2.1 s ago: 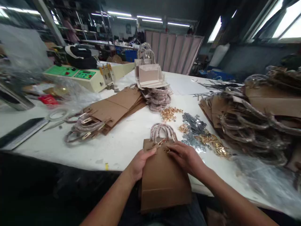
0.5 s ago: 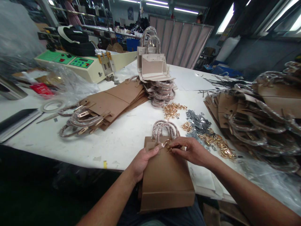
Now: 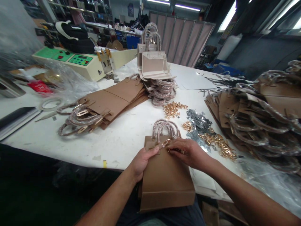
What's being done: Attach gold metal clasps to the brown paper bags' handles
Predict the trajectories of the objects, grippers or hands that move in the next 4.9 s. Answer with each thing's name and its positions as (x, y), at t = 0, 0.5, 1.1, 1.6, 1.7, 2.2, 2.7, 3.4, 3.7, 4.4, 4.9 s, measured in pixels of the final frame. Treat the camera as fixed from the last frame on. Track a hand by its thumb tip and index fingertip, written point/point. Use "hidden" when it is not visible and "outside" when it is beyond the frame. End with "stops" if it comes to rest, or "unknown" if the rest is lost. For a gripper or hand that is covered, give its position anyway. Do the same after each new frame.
brown bag with plastic-wrapped handle: (167, 175) (167, 177) (169, 178) (170, 180) (170, 180) (170, 179) (168, 179) (168, 178) (168, 178) (169, 181) (169, 180)
left hand: (160, 148)/(165, 146) (161, 149)/(166, 147) (162, 148)/(166, 146) (163, 150)/(166, 149) (162, 150)/(166, 148) (162, 151)/(166, 149) (161, 150)/(165, 148) (161, 150)/(165, 148) (161, 149)/(165, 148) (165, 154)/(165, 149) (164, 153)/(164, 148)
right hand: (171, 152)/(167, 151) (174, 153)/(168, 153) (173, 153)/(169, 154) (171, 154)/(167, 152) (171, 155)/(167, 153) (173, 155)/(173, 156) (170, 154)/(168, 155) (171, 154)/(165, 153) (170, 154)/(166, 154) (171, 154)/(169, 156) (171, 153)/(168, 154)

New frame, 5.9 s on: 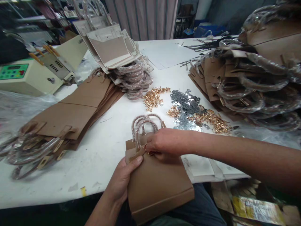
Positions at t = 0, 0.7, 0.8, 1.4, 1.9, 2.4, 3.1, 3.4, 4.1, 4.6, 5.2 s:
brown bag with plastic-wrapped handle: (158, 180) (156, 181) (156, 181) (155, 180) (154, 187) (150, 199) outside outside outside (159, 178) (158, 185)
gold twist-lock clasp: (150, 153) (150, 154) (150, 154) (149, 155) (148, 158) (146, 161) outside outside outside (147, 151) (147, 157)
left hand: (143, 158)/(145, 148) (141, 158)/(145, 149) (141, 158)/(145, 150) (141, 159)/(145, 151) (139, 163)/(145, 153) (133, 170)/(140, 157) outside outside outside (139, 156)/(131, 146) (132, 158)/(128, 162)
right hand: (154, 154)/(153, 155) (155, 154)/(155, 157) (155, 153)/(155, 157) (155, 155)/(154, 158) (151, 160)/(152, 161) (150, 162)/(142, 158) outside outside outside (214, 137)/(211, 133) (201, 126)/(200, 129)

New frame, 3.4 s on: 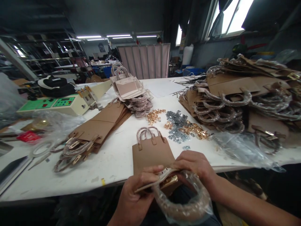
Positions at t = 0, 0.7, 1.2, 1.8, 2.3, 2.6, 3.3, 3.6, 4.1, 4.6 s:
brown bag with plastic-wrapped handle: (165, 196) (164, 185) (158, 164) (157, 164) (157, 173) (157, 177) (151, 181) (149, 182) stops
gold twist-lock clasp: (172, 180) (166, 172) (150, 146) (150, 147) (151, 154) hidden hidden hidden hidden hidden
small gold metal clasp: hidden hidden hidden (186, 131) (166, 147) (149, 154) (142, 158) (139, 157) stops
left hand: (161, 190)/(160, 184) (159, 176)/(154, 172) (146, 147)/(140, 144) (142, 146)/(139, 152) (135, 155)/(132, 149) (136, 157)/(140, 154) (134, 160)/(137, 153) (132, 161)/(135, 154) (134, 162)/(135, 154) (135, 161)/(135, 155)
right hand: (175, 174)/(173, 174) (171, 169)/(172, 170) (195, 139)/(194, 137) (186, 133)/(186, 134) (167, 148)/(166, 141) (148, 157)/(146, 154) (143, 160)/(143, 162) (140, 160)/(140, 161) (141, 161)/(140, 158) (139, 160)/(138, 163)

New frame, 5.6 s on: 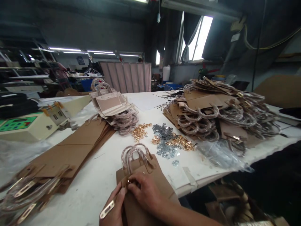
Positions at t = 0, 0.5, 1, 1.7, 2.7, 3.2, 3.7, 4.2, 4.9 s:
brown bag with plastic-wrapped handle: (148, 201) (152, 194) (152, 197) (152, 206) (152, 210) (152, 175) (154, 187) (157, 201) (160, 210)
small gold metal clasp: (129, 181) (130, 184) (131, 185) (129, 189) hidden hidden hidden hidden hidden
small gold metal clasp: hidden hidden (170, 141) (164, 163) hidden hidden hidden (161, 164) (164, 167)
left hand: (124, 189)/(122, 183) (125, 184)/(121, 180) (126, 186)/(123, 181) (132, 190)/(120, 175) (153, 181)/(157, 176) (151, 162)/(152, 163) (161, 158)/(163, 154) (155, 174)/(151, 165) (157, 175)/(154, 168)
right hand: (130, 189)/(126, 187) (171, 145)/(169, 141) (170, 142)/(169, 141) (164, 158)/(165, 163) (151, 184)/(148, 181) (148, 185)/(145, 184) (153, 175)/(150, 171) (163, 164)/(161, 165) (167, 171)/(165, 170)

